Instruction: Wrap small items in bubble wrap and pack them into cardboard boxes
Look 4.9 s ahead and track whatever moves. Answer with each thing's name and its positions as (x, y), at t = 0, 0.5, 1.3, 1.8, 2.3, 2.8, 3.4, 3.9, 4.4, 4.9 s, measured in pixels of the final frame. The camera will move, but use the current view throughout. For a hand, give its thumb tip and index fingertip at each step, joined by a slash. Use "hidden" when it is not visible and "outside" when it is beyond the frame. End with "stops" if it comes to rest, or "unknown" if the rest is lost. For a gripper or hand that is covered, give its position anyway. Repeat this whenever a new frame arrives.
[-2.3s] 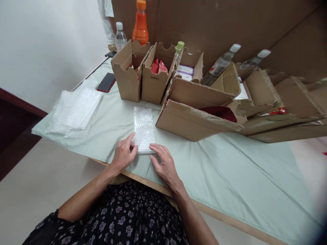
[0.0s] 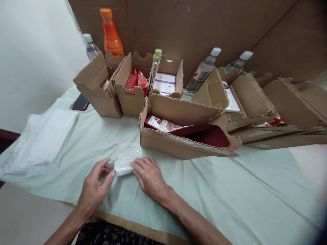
small folded bubble wrap: (127, 160) (125, 168) (166, 154) (204, 141) (179, 139) (188, 174) stops
cardboard box with dark red pouch: (186, 131) (186, 131) (186, 131) (182, 139) (182, 136) (177, 133) (143, 162) (171, 172) (193, 172) (195, 165)
left hand: (114, 170)/(111, 160) (125, 169)/(129, 162) (155, 146)/(164, 128) (148, 149)/(161, 149) (151, 149)/(162, 147) (150, 143)/(142, 124) (123, 179)/(116, 163) (139, 190)/(134, 173) (156, 166)/(157, 145) (169, 185)/(158, 152)
right hand: (135, 170)/(130, 166) (135, 167)/(134, 160) unknown

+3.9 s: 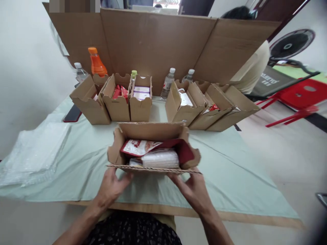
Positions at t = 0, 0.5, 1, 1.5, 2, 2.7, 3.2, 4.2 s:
cardboard box with dark red pouch: (153, 152) (168, 149) (170, 146) (175, 131) (175, 124) (168, 110) (166, 105) (163, 96)
left hand: (131, 167)/(126, 159) (141, 149)/(141, 135) (153, 163)/(143, 142) (162, 155)/(157, 133) (160, 147)/(158, 127) (153, 129)/(156, 115) (152, 125)/(153, 125) (150, 124)/(152, 124)

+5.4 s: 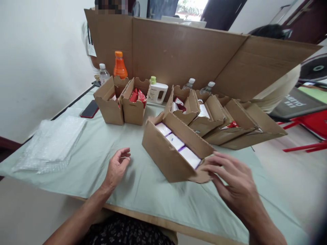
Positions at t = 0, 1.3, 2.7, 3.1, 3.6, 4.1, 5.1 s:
cardboard box with white and purple packs: (175, 148) (173, 124) (165, 128) stops
bubble wrap sheet: (62, 138) (62, 138) (122, 183) (149, 187) (154, 170) (159, 175) (166, 175)
left hand: (130, 157)/(129, 150) (139, 149)/(139, 138) (114, 175)/(115, 176) (136, 176)/(132, 180) (147, 176)/(150, 171) (164, 188)/(165, 168) (147, 166)/(147, 168)
right hand: (209, 170)/(202, 169) (174, 148)/(176, 148) (176, 166)/(173, 163) (169, 175)/(162, 171) (168, 165)/(169, 168) (172, 163)/(174, 169) (188, 162)/(185, 167)

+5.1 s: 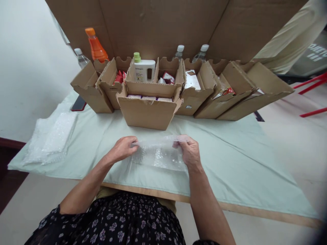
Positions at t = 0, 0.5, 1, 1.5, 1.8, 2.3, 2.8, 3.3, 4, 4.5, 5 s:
bubble wrap sheet: (157, 152) (147, 156) (149, 151) (149, 151) (150, 150) (150, 150) (150, 150) stops
left hand: (136, 147)/(137, 148) (128, 141)/(128, 141) (129, 138)/(129, 133) (147, 148)/(151, 140) (143, 149)/(141, 137) (142, 151)/(143, 140) (145, 151)/(148, 143) (150, 147)/(149, 136) (150, 152)/(150, 141) (132, 150)/(131, 139) (128, 152)/(129, 143)
right hand: (176, 137)/(174, 143) (167, 145)/(170, 149) (172, 140)/(173, 141) (151, 150)/(148, 142) (158, 146)/(160, 136) (157, 146)/(154, 142) (160, 145)/(157, 138) (153, 147)/(154, 137) (164, 142)/(160, 135) (164, 143)/(160, 136) (162, 170)/(160, 161)

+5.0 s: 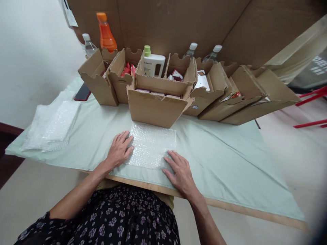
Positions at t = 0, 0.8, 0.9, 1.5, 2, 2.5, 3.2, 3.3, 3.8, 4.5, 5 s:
left hand: (131, 146)/(133, 138) (126, 150)/(128, 150) (126, 149)/(128, 150) (128, 142)/(128, 143) (127, 141)/(126, 144) (128, 140)/(127, 143) (128, 140)/(126, 135) (128, 140)/(126, 131) (147, 148)/(149, 137) (127, 139)/(124, 137) (128, 140)/(127, 133)
right hand: (164, 167)/(163, 159) (164, 161)/(163, 155) (165, 162)/(164, 152) (169, 149)/(168, 151) (169, 144)/(170, 148) (170, 146)/(171, 150) (171, 143)/(172, 147) (173, 144)/(174, 145) (151, 149)/(150, 139) (170, 144)/(172, 140) (170, 152)/(173, 144)

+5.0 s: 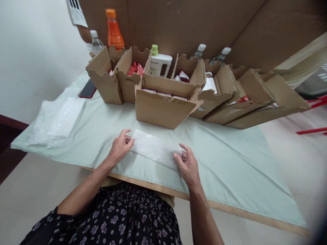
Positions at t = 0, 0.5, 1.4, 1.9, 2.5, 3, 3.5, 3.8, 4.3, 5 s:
cardboard box with white and purple packs: (167, 103) (167, 103) (167, 103) (167, 103) (167, 103) (166, 103) (157, 118) (143, 103) (142, 109) (144, 105)
bubble wrap sheet: (155, 149) (151, 157) (175, 82) (168, 94) stops
left hand: (133, 140)/(131, 132) (131, 146)/(134, 146) (144, 81)/(145, 84) (148, 93)/(142, 88) (144, 80)/(144, 87) (146, 107)/(138, 91) (140, 128)/(132, 119) (130, 119)/(120, 108) (126, 126)/(115, 113) (142, 145)/(130, 124)
right hand: (174, 153)/(178, 145) (170, 170)/(164, 166) (201, 85)/(195, 83) (190, 99)/(189, 102) (212, 91)/(209, 93) (185, 118)/(196, 103) (172, 132)/(184, 114) (165, 119)/(175, 100) (162, 121)/(169, 104) (163, 100)/(169, 88)

